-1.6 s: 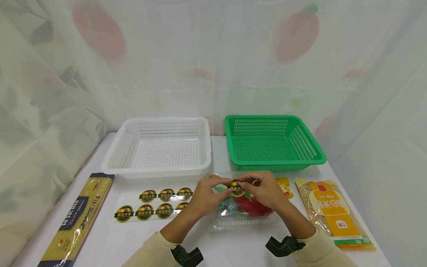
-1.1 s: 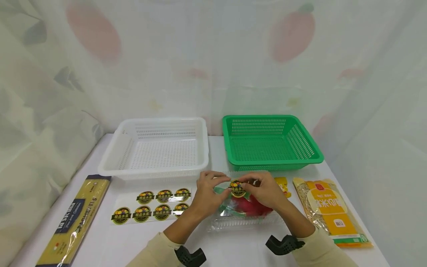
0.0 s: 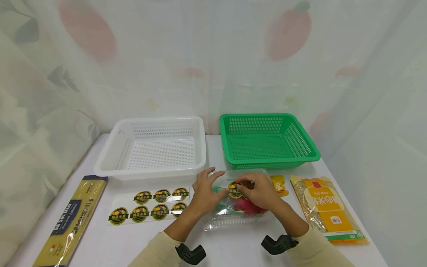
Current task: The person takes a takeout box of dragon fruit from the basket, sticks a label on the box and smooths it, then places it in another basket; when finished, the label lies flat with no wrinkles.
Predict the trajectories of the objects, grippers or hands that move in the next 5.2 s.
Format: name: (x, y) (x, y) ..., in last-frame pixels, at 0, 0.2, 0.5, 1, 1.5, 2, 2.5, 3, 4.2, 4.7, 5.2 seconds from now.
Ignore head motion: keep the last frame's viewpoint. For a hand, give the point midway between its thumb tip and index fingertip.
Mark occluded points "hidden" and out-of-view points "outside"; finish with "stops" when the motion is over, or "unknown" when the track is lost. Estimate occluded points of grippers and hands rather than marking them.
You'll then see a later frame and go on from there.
left hand: (222, 182) (222, 182) (222, 182) (222, 182) (222, 183) (222, 183) (222, 183) (221, 183) (212, 181) (205, 182) (191, 180)
right hand: (232, 187) (230, 187) (226, 187) (231, 185) (234, 181) (233, 177) (232, 182) (244, 180) (259, 196) (261, 195) (263, 195)

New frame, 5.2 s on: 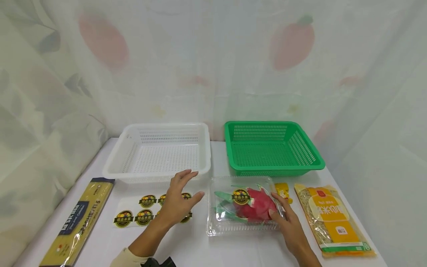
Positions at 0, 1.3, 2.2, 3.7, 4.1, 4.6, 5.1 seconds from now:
clear plastic box of dragon fruit: (244, 205) (244, 204) (245, 205) (244, 204) (245, 204) (249, 210) (253, 202)
round black and gold sticker label: (241, 197) (241, 197) (242, 197) (242, 197) (244, 198) (248, 203) (252, 194)
left hand: (196, 184) (138, 169) (116, 165) stops
right hand: (266, 201) (267, 203) (268, 203) (269, 204) (272, 204) (278, 212) (287, 202)

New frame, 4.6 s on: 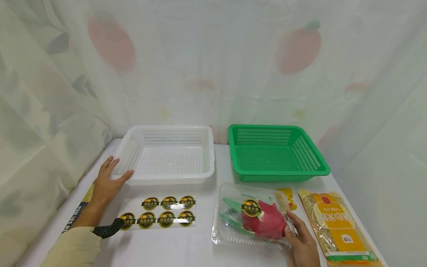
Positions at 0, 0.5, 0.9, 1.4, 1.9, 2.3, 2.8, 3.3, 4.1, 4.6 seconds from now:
clear plastic box of dragon fruit: (252, 214) (256, 207) (255, 190) (248, 169) (235, 152) (224, 142) (210, 136) (195, 134) (177, 137) (169, 140)
round black and gold sticker label: (251, 208) (255, 198) (254, 181) (246, 159) (233, 141) (221, 130) (207, 123) (192, 122) (174, 127) (166, 130)
right hand: (281, 217) (292, 207) (293, 189) (284, 167) (268, 147) (256, 136) (239, 128) (221, 127) (201, 129) (191, 132)

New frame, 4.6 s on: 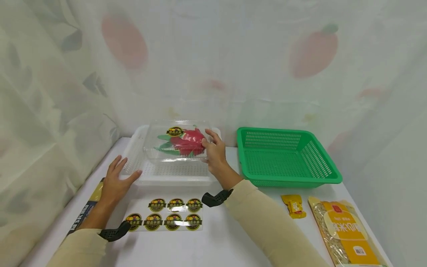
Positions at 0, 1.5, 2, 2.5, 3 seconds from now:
clear plastic box of dragon fruit: (177, 141) (171, 151) (167, 153) stops
round black and gold sticker label: (175, 131) (168, 143) (164, 145) stops
right hand: (199, 134) (187, 144) (184, 146) (186, 148) (191, 147)

